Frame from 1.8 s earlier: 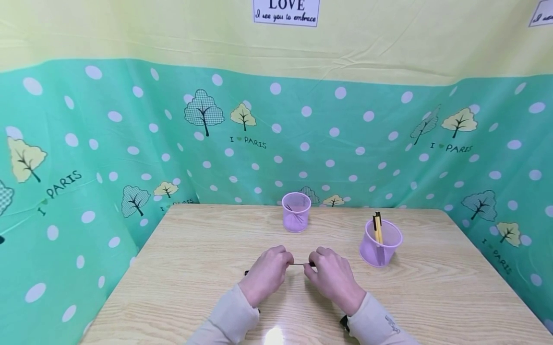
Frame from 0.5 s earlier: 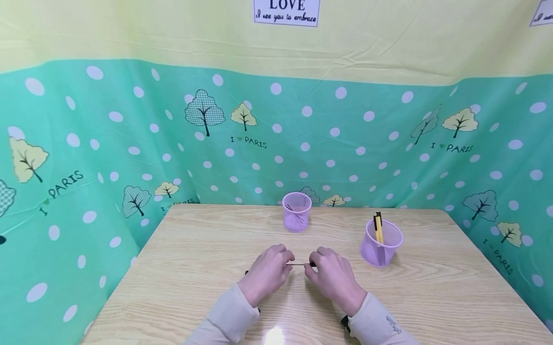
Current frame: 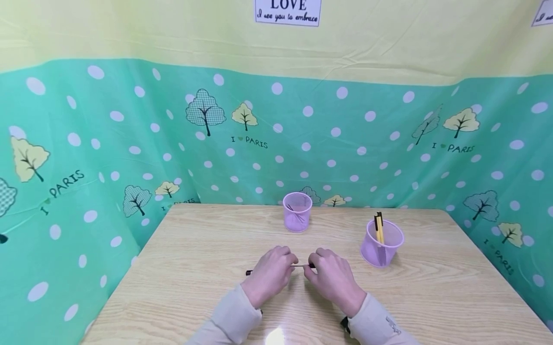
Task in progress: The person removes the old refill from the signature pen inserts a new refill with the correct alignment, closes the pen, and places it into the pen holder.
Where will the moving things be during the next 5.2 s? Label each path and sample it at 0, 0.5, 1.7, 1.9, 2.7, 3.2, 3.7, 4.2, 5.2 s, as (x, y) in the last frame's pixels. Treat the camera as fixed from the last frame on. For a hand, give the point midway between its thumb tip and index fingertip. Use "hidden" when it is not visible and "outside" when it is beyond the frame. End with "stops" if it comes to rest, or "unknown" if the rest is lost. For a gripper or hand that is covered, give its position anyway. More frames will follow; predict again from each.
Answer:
thin black pen refill: (300, 265) (300, 265) (300, 265) (299, 265) (298, 264) (295, 262) (290, 261) (285, 259) (281, 262)
left hand: (292, 268) (291, 268) (286, 266) (284, 266) (281, 266) (279, 265) (276, 264) (271, 260) (265, 265)

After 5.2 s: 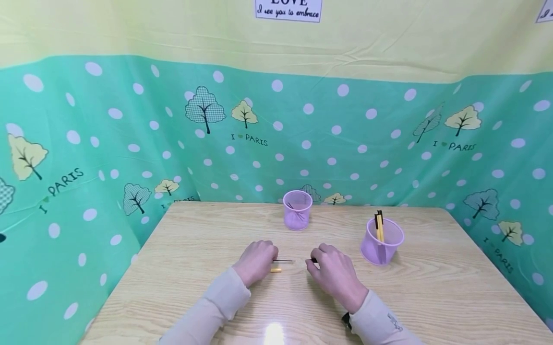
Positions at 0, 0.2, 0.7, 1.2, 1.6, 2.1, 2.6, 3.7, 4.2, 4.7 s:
left hand: (265, 263) (265, 263) (264, 264) (264, 263) (264, 262) (265, 262) (266, 253) (284, 219) (292, 214) (299, 212)

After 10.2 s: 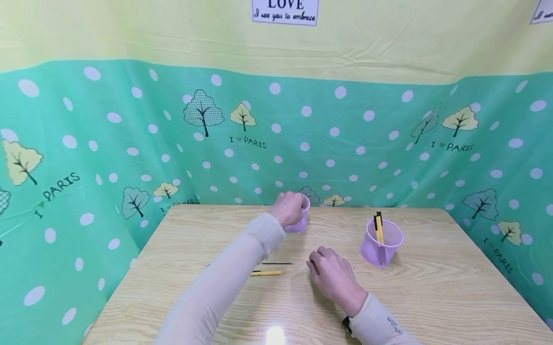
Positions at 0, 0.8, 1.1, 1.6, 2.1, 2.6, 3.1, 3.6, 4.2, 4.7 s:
thin black pen refill: hidden hidden hidden hidden hidden (298, 199) (294, 205) (290, 213) (288, 219) (286, 222)
left hand: (299, 214) (305, 210) (306, 208) (304, 202) (301, 200) (295, 200) (290, 207) (285, 215) (285, 221) (282, 224)

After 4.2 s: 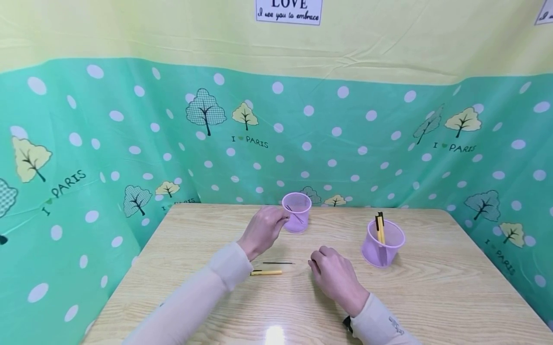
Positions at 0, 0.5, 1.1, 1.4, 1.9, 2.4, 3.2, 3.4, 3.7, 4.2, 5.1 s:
thin black pen refill: (289, 218) (287, 221) (287, 226) (287, 229) (286, 234) (287, 240) (285, 249) (286, 252) (288, 255) (290, 257) (294, 259)
left hand: (286, 220) (284, 223) (283, 230) (283, 233) (279, 237) (282, 243) (279, 253) (281, 256) (283, 258) (284, 260) (287, 262)

